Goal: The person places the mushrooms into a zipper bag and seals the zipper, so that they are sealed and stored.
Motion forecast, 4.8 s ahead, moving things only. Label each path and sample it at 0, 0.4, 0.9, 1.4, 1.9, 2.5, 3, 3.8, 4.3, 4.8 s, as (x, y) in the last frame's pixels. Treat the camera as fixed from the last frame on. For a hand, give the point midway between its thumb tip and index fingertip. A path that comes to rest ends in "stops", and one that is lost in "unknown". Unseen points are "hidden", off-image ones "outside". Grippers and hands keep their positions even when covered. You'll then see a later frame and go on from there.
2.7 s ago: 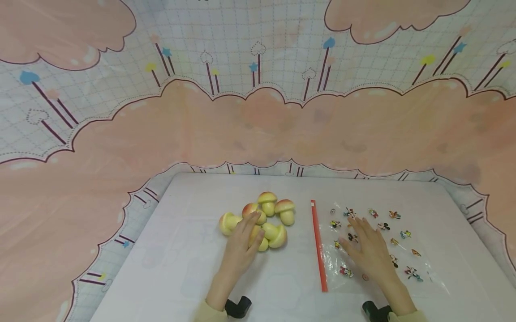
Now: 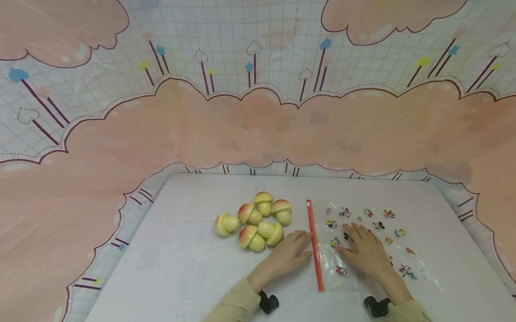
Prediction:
right hand: (334, 236) (333, 237) (334, 241) (333, 241) (336, 241) (342, 241) (341, 241) (341, 243) (340, 235) (335, 239)

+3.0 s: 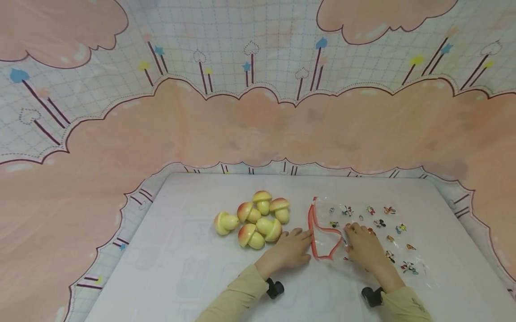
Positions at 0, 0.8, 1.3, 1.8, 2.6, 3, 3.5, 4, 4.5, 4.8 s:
clear cartoon-printed bag with red zipper: (367, 240) (367, 239) (368, 240) (368, 240) (368, 238) (367, 238) (368, 238) (371, 230) (375, 231) (374, 236)
right hand: (339, 238) (340, 240) (338, 233) (333, 236) (329, 231) (328, 232) (333, 232) (338, 226) (352, 220) (352, 222)

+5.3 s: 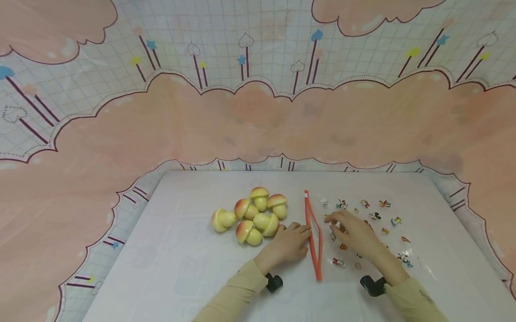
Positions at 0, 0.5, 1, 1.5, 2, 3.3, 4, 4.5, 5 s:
left hand: (304, 240) (304, 240) (304, 240) (304, 241) (305, 240) (308, 230) (302, 232) (283, 227) (263, 223)
right hand: (322, 225) (309, 229) (316, 229) (325, 225) (335, 219) (342, 213) (335, 213) stops

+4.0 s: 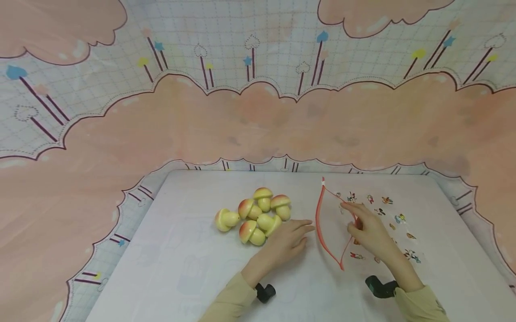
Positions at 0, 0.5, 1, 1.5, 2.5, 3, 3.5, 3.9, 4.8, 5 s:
left hand: (305, 233) (287, 227) (266, 223) (249, 220) (246, 227) (245, 229) (246, 230) (245, 230) (247, 228) (248, 225)

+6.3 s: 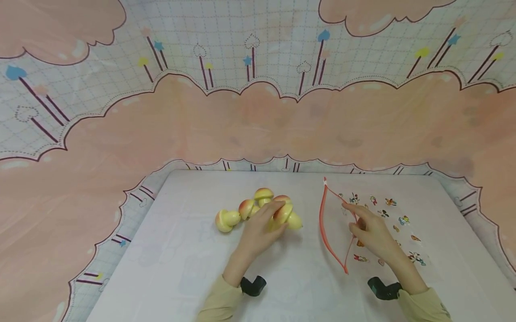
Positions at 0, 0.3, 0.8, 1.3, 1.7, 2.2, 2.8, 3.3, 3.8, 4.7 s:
clear cartoon-printed bag with red zipper: (372, 232) (371, 232) (371, 232) (371, 232) (370, 232) (369, 230) (364, 228) stops
yellow toy mushroom with reddish cap: (287, 216) (295, 216) (307, 216) (314, 219) (322, 221) (328, 222) (333, 223) (333, 225) (335, 225) (339, 222)
left hand: (280, 214) (289, 213) (300, 214) (307, 215) (315, 217) (323, 219) (328, 221) stops

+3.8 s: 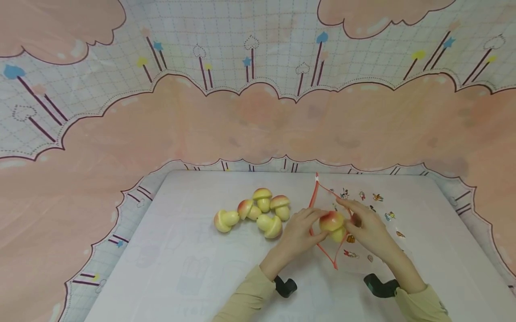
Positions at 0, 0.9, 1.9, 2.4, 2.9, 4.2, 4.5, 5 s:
yellow toy mushroom with reddish cap: (333, 224) (337, 222) (358, 238) stops
left hand: (324, 223) (326, 222) (314, 222) (298, 223) (283, 222) (258, 217) stops

